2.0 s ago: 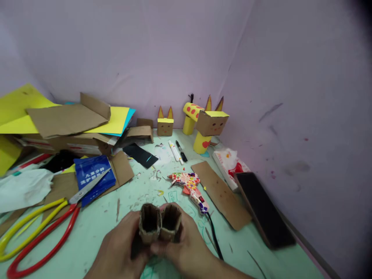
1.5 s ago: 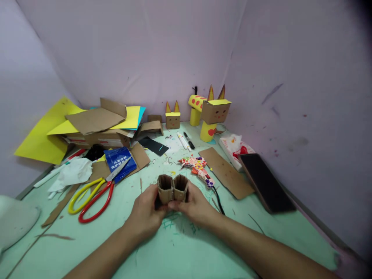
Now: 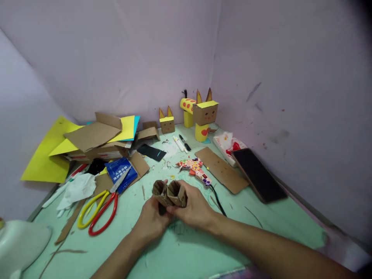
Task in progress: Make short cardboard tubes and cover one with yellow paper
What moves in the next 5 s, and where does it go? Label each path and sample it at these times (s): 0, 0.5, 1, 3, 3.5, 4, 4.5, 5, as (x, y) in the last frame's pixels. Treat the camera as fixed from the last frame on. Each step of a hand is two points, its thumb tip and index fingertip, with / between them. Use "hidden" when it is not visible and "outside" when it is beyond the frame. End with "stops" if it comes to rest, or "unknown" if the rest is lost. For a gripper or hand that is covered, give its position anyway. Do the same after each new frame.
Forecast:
short cardboard tube: (160, 193) (165, 190) (159, 184) (161, 189) (162, 189) (161, 188) (160, 187) (154, 186)
cardboard tube with black print: (177, 194) (179, 189) (181, 183) (179, 172) (179, 186) (175, 189) (175, 189) (173, 192)
left hand: (174, 208)/(176, 197) (176, 202)/(173, 196) (156, 188)/(157, 178) (111, 189)/(112, 190) (163, 188)/(155, 182) (168, 192)/(158, 182) (168, 187)/(166, 186) (167, 192)/(162, 184)
right hand: (170, 209)/(169, 193) (166, 206)/(171, 189) (174, 188)/(180, 171) (175, 173)/(175, 164) (175, 183)/(176, 175) (173, 182)/(171, 176) (173, 184)/(172, 176) (173, 195)/(176, 180)

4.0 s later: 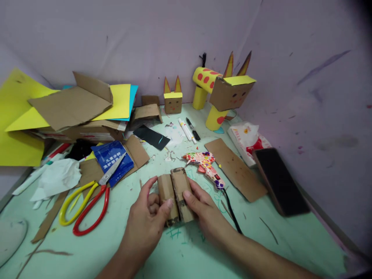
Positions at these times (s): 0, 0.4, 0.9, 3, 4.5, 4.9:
short cardboard tube: (167, 199) (166, 201) (160, 204) hidden (166, 206) (164, 205)
cardboard tube with black print: (183, 195) (182, 195) (180, 199) hidden (176, 186) (174, 185)
black marker pen: (193, 129) (193, 129) (193, 129) (223, 163) (235, 218) (234, 225)
left hand: (173, 197)/(158, 179) (175, 195)/(169, 185) (174, 204)/(165, 186) unknown
right hand: (182, 188)/(176, 174) (182, 190)/(177, 174) (182, 208)/(182, 179) (214, 134)/(198, 128) (191, 205)/(188, 206) (196, 205)/(195, 215)

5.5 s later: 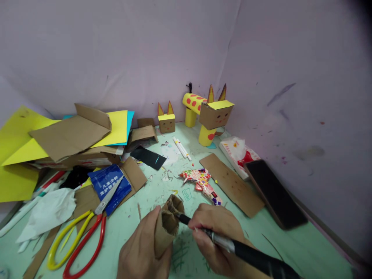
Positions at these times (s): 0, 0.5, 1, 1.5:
short cardboard tube: (165, 233) (153, 230) (143, 225) (139, 223)
cardboard tube with black print: (175, 208) (167, 209) (161, 222) (169, 221)
black marker pen: (234, 246) (247, 221) (194, 157) (188, 160)
left hand: (162, 230)/(157, 210) (161, 227)/(148, 205) (163, 229)/(150, 207) (156, 225)/(144, 207)
right hand: (191, 234)/(189, 237) (204, 203)/(200, 203) (197, 159)/(185, 149) (172, 218)/(162, 209)

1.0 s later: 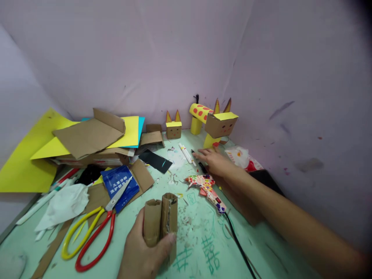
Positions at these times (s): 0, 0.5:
cardboard tube with black print: (169, 221) (177, 220)
left hand: (172, 226)/(159, 207) (164, 223)/(152, 207)
right hand: (202, 165)/(191, 155) (181, 215)/(170, 209)

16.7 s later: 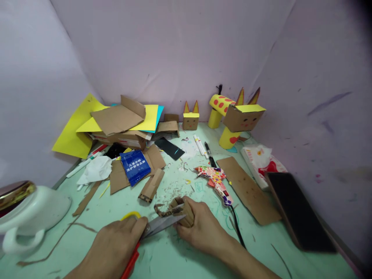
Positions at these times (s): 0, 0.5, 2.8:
cardboard tube with black print: (183, 212) (183, 211) (190, 200)
red and yellow scissors: (142, 232) (141, 235) (161, 223)
left hand: (129, 236)/(143, 235) (129, 240)/(140, 243) (146, 232)/(159, 214)
right hand: (179, 225)/(175, 217) (181, 221)/(180, 217) (191, 206)/(188, 193)

